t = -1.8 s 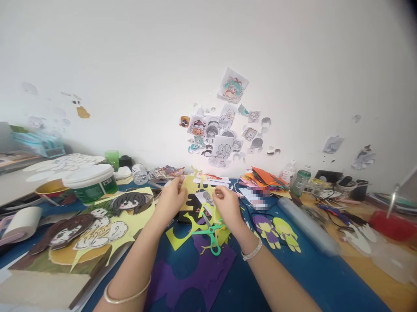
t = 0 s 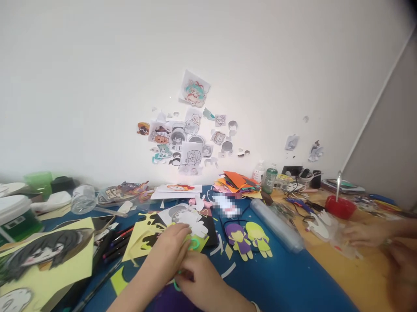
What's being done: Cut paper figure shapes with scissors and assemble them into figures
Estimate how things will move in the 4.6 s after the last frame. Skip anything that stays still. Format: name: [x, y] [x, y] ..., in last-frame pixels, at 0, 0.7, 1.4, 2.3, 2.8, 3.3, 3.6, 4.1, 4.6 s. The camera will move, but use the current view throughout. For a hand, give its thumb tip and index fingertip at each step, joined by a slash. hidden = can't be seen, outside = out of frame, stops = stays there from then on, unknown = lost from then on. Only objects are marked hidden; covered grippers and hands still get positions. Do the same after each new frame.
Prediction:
purple-haired paper figure: [238, 239] [238, 239] [238, 239] [238, 239] [238, 239] [238, 239] [238, 239] [239, 244] [241, 251]
lime-haired paper figure: [259, 238] [259, 238] [259, 237] [257, 240] [256, 237] [263, 229] [270, 229] [263, 230] [255, 231]
left hand: [188, 238]/[192, 233] [200, 259]/[204, 247] [211, 246]/[218, 240] unknown
right hand: [179, 280]/[170, 277] [253, 213]/[251, 217] [255, 225]/[251, 216] [260, 237]/[250, 220] [260, 235]/[251, 220] [264, 220]/[259, 212] [270, 219]/[265, 211] [246, 231]/[238, 220] [239, 240]/[231, 232]

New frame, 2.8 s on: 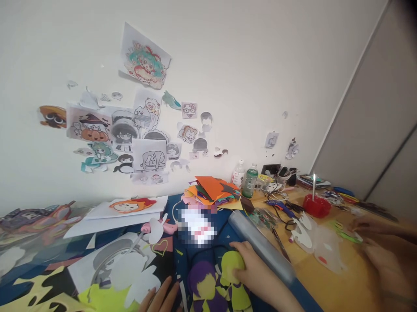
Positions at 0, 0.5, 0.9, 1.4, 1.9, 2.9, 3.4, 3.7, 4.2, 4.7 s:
purple-haired paper figure: [207, 288] [207, 288] [207, 288] [211, 300] outside [216, 278] [215, 278] [208, 282] [211, 279] hidden
lime-haired paper figure: [235, 280] [246, 275] [255, 273] [246, 286] [234, 303] stops
white paper figure template: [135, 276] [135, 276] [135, 276] [135, 276] [135, 276] [135, 276] [135, 276] [135, 276] [139, 288] [162, 251]
right hand: [242, 272]/[229, 247] [246, 254]/[239, 237] [254, 250]/[247, 235] [222, 278]/[211, 257] [212, 293]/[201, 279] [218, 263]/[211, 254] [218, 260]/[211, 251] [203, 277]/[191, 268] [156, 304]/[148, 311] [182, 268]/[179, 272]

